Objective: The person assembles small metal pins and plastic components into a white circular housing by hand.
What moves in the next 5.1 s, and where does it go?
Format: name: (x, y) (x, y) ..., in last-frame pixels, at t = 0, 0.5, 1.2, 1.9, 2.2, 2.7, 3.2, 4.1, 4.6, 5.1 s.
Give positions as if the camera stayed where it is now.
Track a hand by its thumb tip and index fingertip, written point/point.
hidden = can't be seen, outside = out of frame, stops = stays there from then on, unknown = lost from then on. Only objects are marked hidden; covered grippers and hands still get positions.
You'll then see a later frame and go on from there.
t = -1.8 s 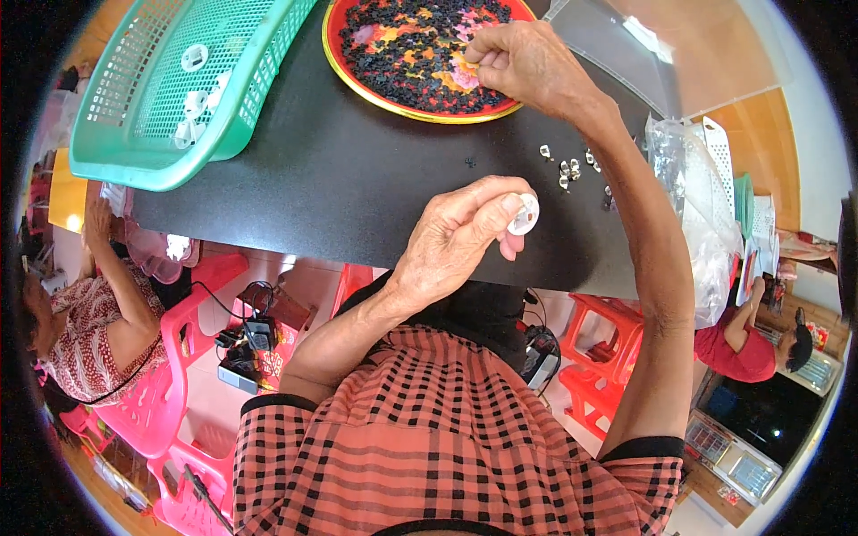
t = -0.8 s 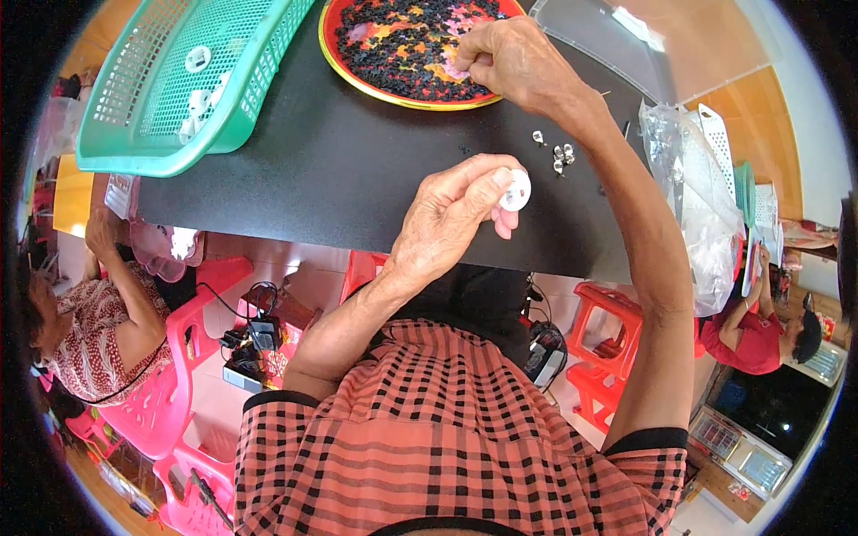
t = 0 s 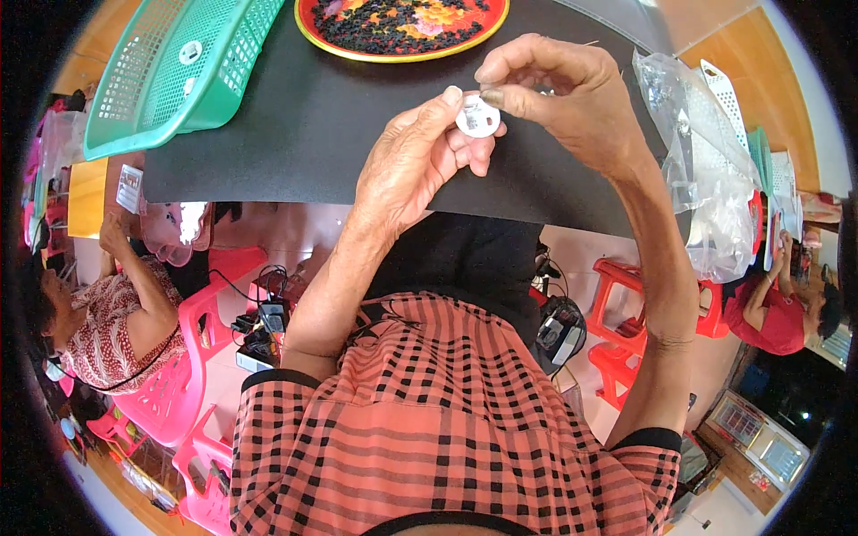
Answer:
white round plastic housing: (477, 117) (480, 120) (484, 122) (476, 123) (482, 123) (464, 115) (463, 124) (479, 135) (484, 142) (479, 131)
small black plastic insert: hidden (469, 102) (472, 108) (471, 112) (478, 113) (466, 108) (472, 115) (483, 128) (488, 136) (482, 123)
left hand: (443, 88)/(489, 108) (449, 91)/(492, 118) (462, 103)/(496, 124) (458, 104)/(491, 127) (451, 96)/(488, 108) (436, 88)/(483, 106) (438, 89)/(473, 116) (455, 99)/(487, 129) (467, 109)/(492, 140) (458, 98)/(498, 125)
right hand: (492, 95)/(485, 83) (487, 107)/(482, 96) (489, 107)/(487, 97) (485, 131)/(483, 106) (480, 150)/(485, 99) (474, 146)/(480, 95) (471, 142)/(472, 108) (492, 164)/(504, 121) (494, 169)/(508, 129) (490, 164)/(494, 124)

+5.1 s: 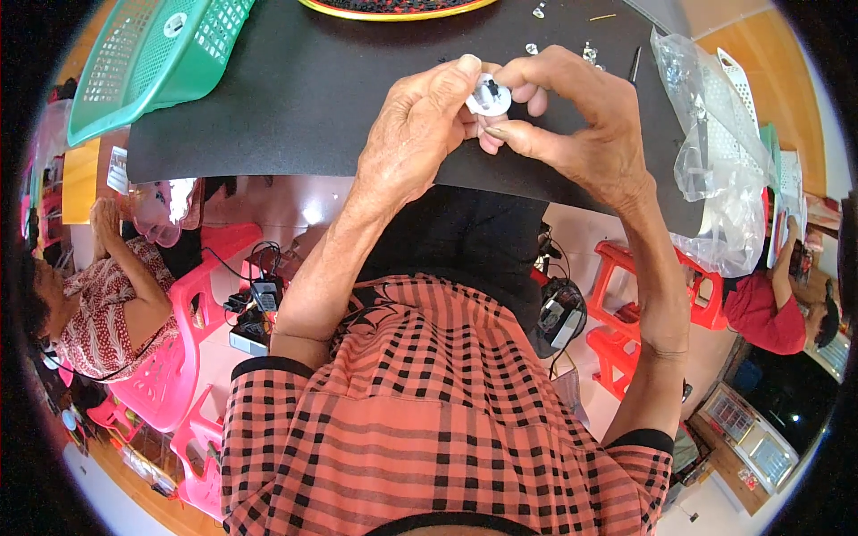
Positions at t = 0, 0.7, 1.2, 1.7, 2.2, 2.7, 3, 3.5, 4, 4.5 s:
white round plastic housing: (488, 95) (475, 117) (483, 123) (500, 105) (495, 101) (494, 105) (496, 108) (492, 93) (483, 93) (489, 97)
small black plastic insert: (492, 87) (477, 110) (484, 116) (506, 99) (499, 95) (500, 97) (500, 101) (499, 89) stops
left hand: (466, 57)/(510, 91) (474, 59)/(509, 92) (487, 57)/(510, 92) (475, 71)/(510, 102) (474, 65)/(504, 97) (477, 69)/(505, 104) (479, 72)/(499, 110) (469, 58)/(507, 86) stops
right hand: (500, 132)/(506, 87) (493, 145)/(494, 103) (481, 149)/(487, 95) (492, 133)/(512, 86) (499, 137)/(520, 90) (495, 133)/(522, 96) (494, 133)/(520, 98) (500, 126)/(511, 83) (479, 144)/(493, 89) (508, 125)/(514, 90)

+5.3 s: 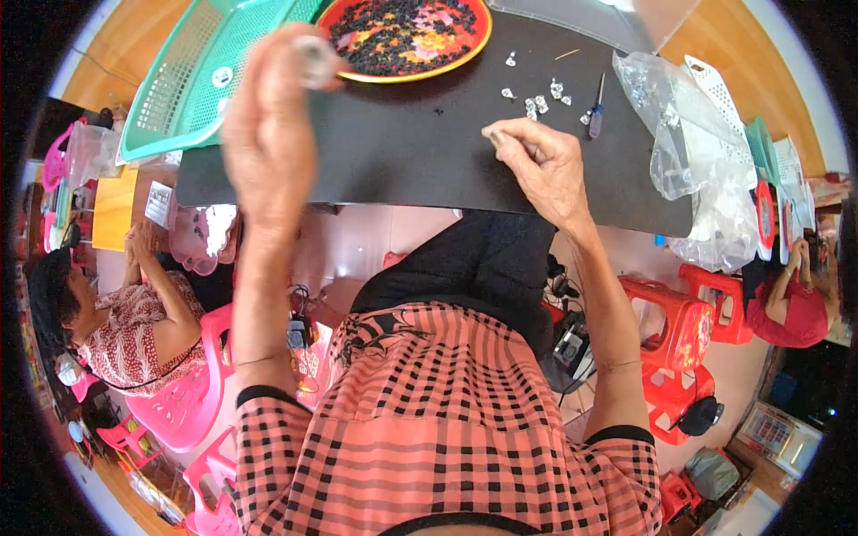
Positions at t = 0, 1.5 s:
left hand: (285, 45)/(316, 35) (433, 121)/(439, 138)
right hand: (496, 140)/(490, 135) (475, 151)/(473, 148)

